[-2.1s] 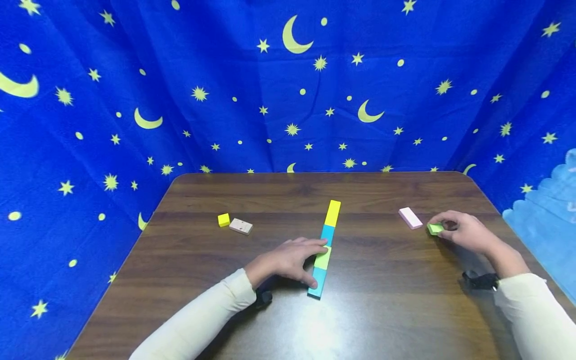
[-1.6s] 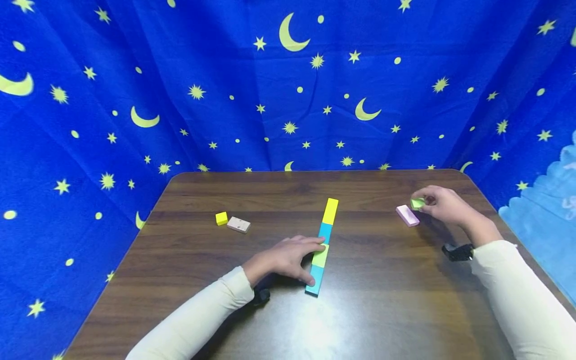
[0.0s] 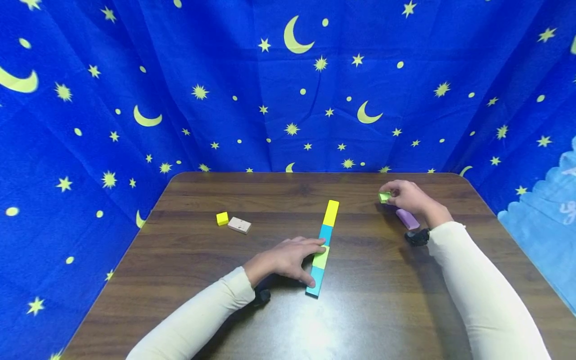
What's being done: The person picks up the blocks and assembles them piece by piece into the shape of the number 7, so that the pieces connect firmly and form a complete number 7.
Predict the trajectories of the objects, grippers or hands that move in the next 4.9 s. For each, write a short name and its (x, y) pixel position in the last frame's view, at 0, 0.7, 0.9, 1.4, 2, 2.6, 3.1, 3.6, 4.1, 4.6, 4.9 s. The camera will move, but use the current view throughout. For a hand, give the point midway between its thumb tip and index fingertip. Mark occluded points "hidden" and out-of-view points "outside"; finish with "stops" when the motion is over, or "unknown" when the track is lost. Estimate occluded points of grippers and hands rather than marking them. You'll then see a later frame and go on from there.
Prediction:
small green block: (385, 198) (358, 197) (352, 198) (348, 198) (338, 196) stops
right hand: (382, 197) (358, 195) (351, 198) (347, 198) (339, 194) (336, 196) (335, 196) (336, 195) (360, 192) (409, 204) (407, 214)

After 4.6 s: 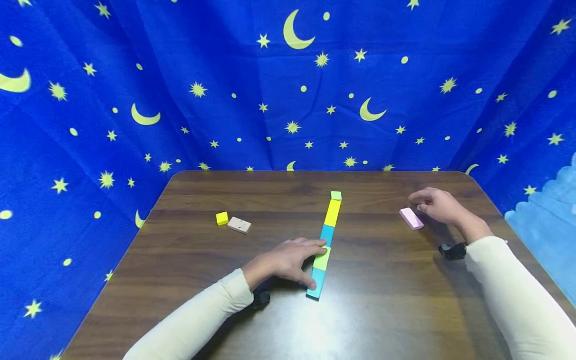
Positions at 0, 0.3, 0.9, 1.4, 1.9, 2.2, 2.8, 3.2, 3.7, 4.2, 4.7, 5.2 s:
pink rectangular block: (411, 218) (411, 219) (409, 217) (408, 215) (406, 215) (406, 215) (400, 208) (380, 195) (346, 189) (320, 188) (312, 194) (314, 195)
right hand: (413, 204) (411, 215) (404, 217) (404, 217) (403, 217) (403, 217) (394, 205) (376, 193) (341, 186) (315, 185) (307, 191) (310, 194)

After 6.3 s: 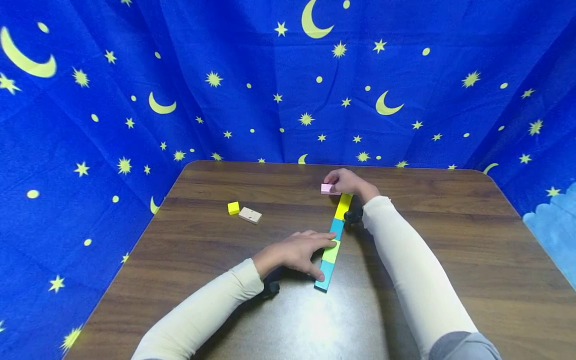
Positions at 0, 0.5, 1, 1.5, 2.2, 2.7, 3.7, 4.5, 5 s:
right hand: (327, 187) (327, 186) (327, 186) (339, 184) (345, 188) (354, 187) (343, 189) (339, 195) (339, 195)

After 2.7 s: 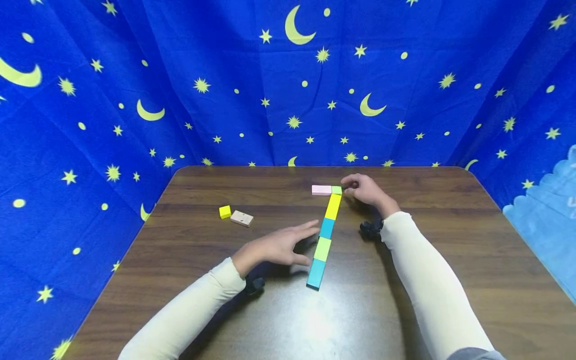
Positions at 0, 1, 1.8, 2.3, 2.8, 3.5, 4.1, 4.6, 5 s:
beige wooden rectangular block: (241, 218) (241, 218) (241, 218) (244, 220) (245, 218) (248, 216) (262, 209) (275, 201) (285, 196)
left hand: (314, 246) (274, 235) (249, 221) (242, 218) (245, 220) (249, 216) (263, 210) (277, 201) (285, 196)
right hand: (342, 187) (332, 189) (328, 195) stops

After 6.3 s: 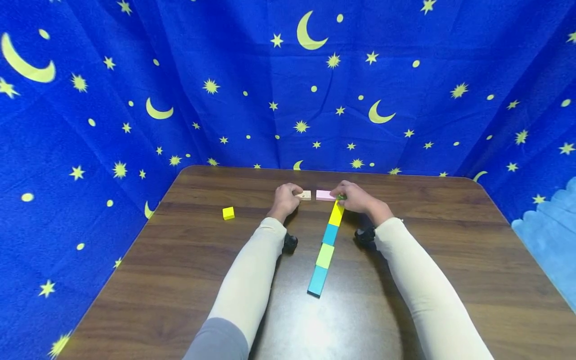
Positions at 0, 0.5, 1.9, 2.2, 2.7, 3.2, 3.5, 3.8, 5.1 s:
small yellow cube: (229, 213) (229, 213) (229, 213) (229, 213) (230, 211) (229, 212) (229, 212) (228, 212) (259, 197)
left hand: (299, 196) (303, 195) (268, 191) (243, 202) (237, 210) (233, 212) (232, 213) (229, 213) (260, 197)

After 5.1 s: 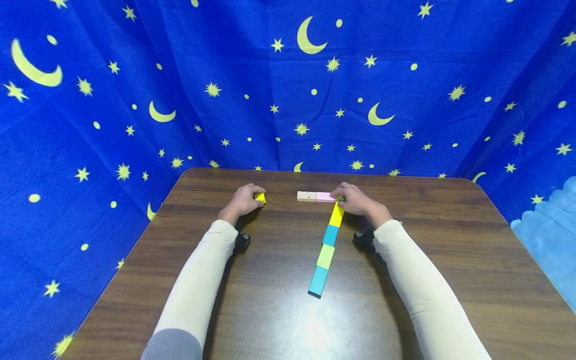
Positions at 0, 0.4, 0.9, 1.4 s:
small yellow cube: (260, 198) (275, 194) (286, 195) (292, 195)
left hand: (261, 198) (275, 194) (287, 194) (292, 195)

